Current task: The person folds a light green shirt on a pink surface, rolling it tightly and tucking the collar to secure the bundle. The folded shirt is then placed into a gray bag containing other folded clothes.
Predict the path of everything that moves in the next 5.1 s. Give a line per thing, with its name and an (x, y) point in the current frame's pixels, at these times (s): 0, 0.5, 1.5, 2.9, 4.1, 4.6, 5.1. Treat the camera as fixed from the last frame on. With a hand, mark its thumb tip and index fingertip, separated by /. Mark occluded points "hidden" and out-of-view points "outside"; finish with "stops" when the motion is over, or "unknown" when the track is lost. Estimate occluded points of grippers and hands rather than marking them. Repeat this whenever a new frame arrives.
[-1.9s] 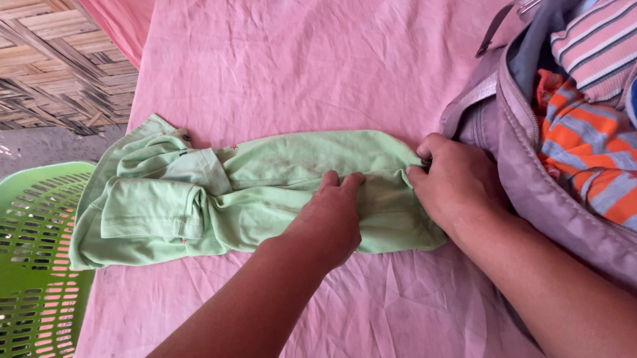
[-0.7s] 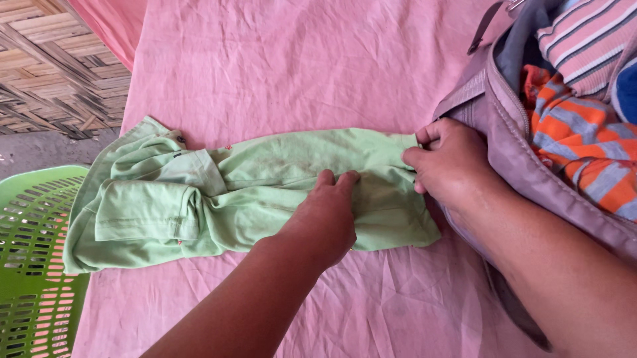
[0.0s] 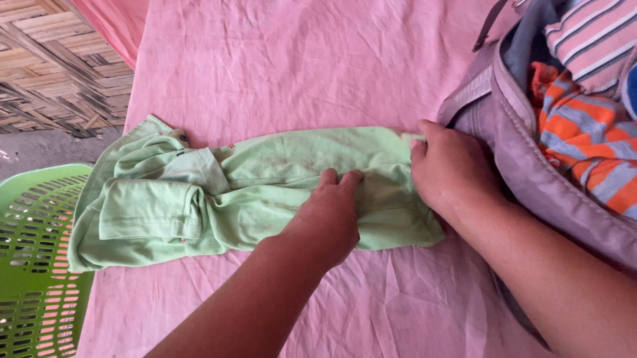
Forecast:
left hand: (338, 227)/(355, 176) (338, 231)/(355, 178) (337, 229)/(356, 177) (336, 228)/(354, 176) (336, 230)/(354, 174) (339, 227)/(356, 172) (346, 216)/(355, 176)
right hand: (414, 139)/(422, 121) (409, 153)/(423, 140) (413, 149)/(417, 140) (403, 178)/(414, 156) (401, 169)/(418, 149) (397, 179)/(407, 158) (397, 187)/(414, 152)

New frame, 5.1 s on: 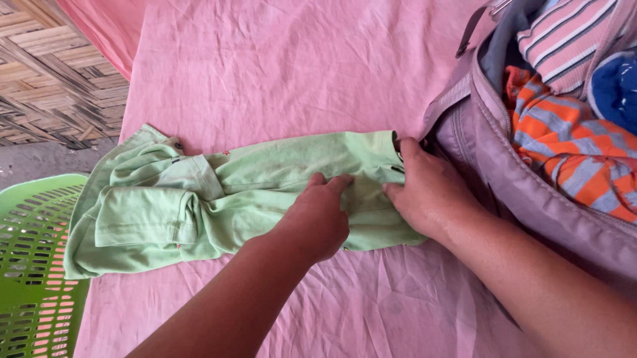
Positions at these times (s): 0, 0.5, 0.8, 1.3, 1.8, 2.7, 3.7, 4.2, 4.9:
light green shirt: (245, 201) (246, 200) (242, 204) (240, 208) (229, 209) (225, 203) (222, 202) (220, 205) (214, 199)
left hand: (338, 217)/(346, 177) (370, 201)/(370, 184) (375, 157)/(370, 184) (399, 200)/(376, 182) (368, 199)/(361, 178) (331, 204)/(314, 192) (325, 202)/(342, 200) (325, 215)/(352, 202) (359, 178)/(347, 189)
right hand: (387, 187)/(403, 153) (389, 177)/(398, 146) (378, 174)/(378, 154) (409, 177)/(405, 146) (412, 174)/(391, 153) (379, 190)/(362, 173) (376, 202)/(374, 215) (383, 199)/(384, 208) (355, 219)/(343, 207)

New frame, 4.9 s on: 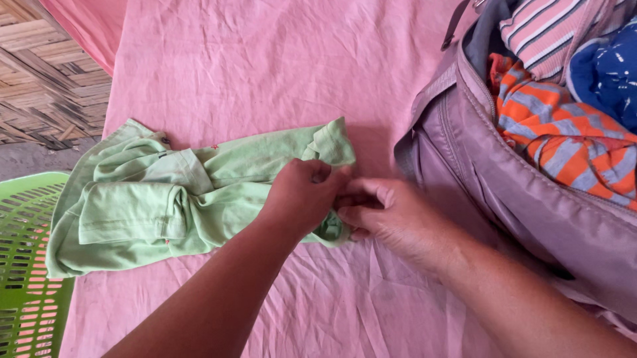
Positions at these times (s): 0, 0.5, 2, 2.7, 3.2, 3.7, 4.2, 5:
left hand: (345, 173)/(334, 185) (328, 168)/(315, 139) (325, 144)/(323, 145) (324, 161)/(309, 148) (316, 171)/(326, 157) (320, 174)/(330, 164) (337, 175)/(343, 174) (326, 192)/(336, 186)
right hand: (342, 214)/(330, 202) (346, 229)/(320, 205) (331, 232)/(311, 209) (331, 234)/(317, 212) (321, 245)/(321, 212) (333, 221)/(329, 213) (345, 206)/(339, 190) (353, 208)/(343, 193)

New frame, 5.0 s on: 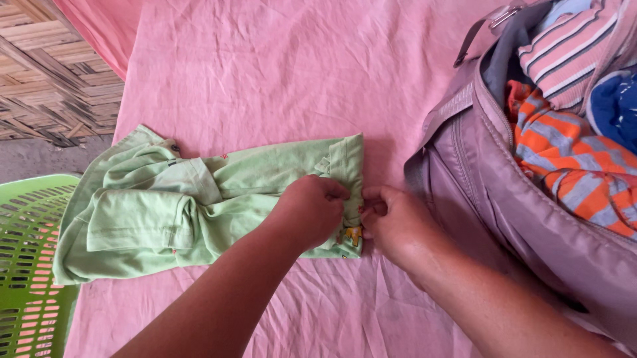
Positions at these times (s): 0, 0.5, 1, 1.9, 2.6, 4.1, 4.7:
light green shirt: (209, 206) (200, 204) (197, 201) (188, 202) (177, 203) (181, 206) (213, 208)
left hand: (335, 202)/(346, 197) (342, 198)/(324, 191) (314, 199)/(310, 181) (326, 194)/(297, 189) (283, 185)/(271, 182) (287, 195)/(268, 176) (313, 206)/(304, 186)
right hand: (362, 219)/(352, 203) (342, 210)/(333, 194) (338, 208)/(333, 193) (319, 221)/(315, 210) (295, 221)/(291, 210) (306, 207)/(306, 208) (329, 207)/(323, 212)

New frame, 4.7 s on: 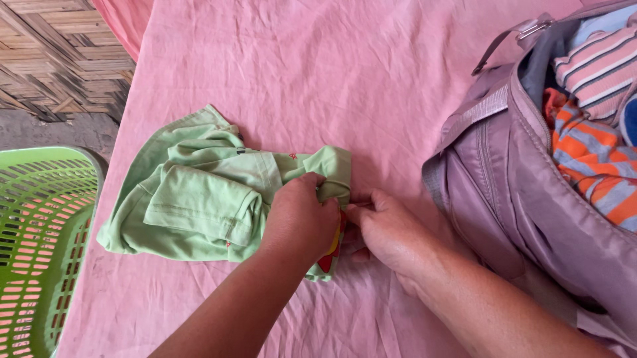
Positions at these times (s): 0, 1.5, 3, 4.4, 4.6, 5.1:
light green shirt: (231, 196) (227, 197) (221, 190) (229, 182) (259, 182) (277, 194)
left hand: (333, 200)/(322, 180) (348, 217)/(320, 195) (290, 217)/(303, 184) (284, 209)/(267, 191) (305, 205)/(292, 197) (306, 209)/(302, 204)
right hand: (349, 203)/(340, 208) (347, 191)/(340, 185) (343, 196)/(340, 184) (311, 204)/(310, 201) (315, 200)/(310, 202) (316, 198)/(316, 214)

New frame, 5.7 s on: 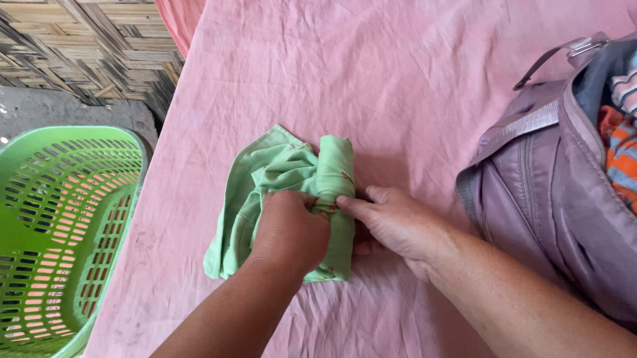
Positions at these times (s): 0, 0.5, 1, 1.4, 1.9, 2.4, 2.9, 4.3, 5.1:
light green shirt: (304, 189) (314, 190) (310, 190) (303, 199) (297, 200) (312, 229) (313, 223) (319, 218) (325, 229)
left hand: (319, 217)/(322, 205) (312, 207)/(306, 183) (314, 202)/(302, 215) (336, 216)/(297, 221) (318, 216)/(290, 218) (326, 201)/(305, 197) (321, 195)/(317, 205) (317, 166)/(313, 187) (334, 190)/(321, 193)
right hand: (338, 195)/(335, 208) (320, 199)/(330, 200) (322, 192)/(331, 199) (341, 198)/(328, 189) (336, 203)/(321, 192) (342, 196)/(346, 183) (338, 192)/(341, 187) (337, 189)/(334, 201) (384, 143)/(360, 172)

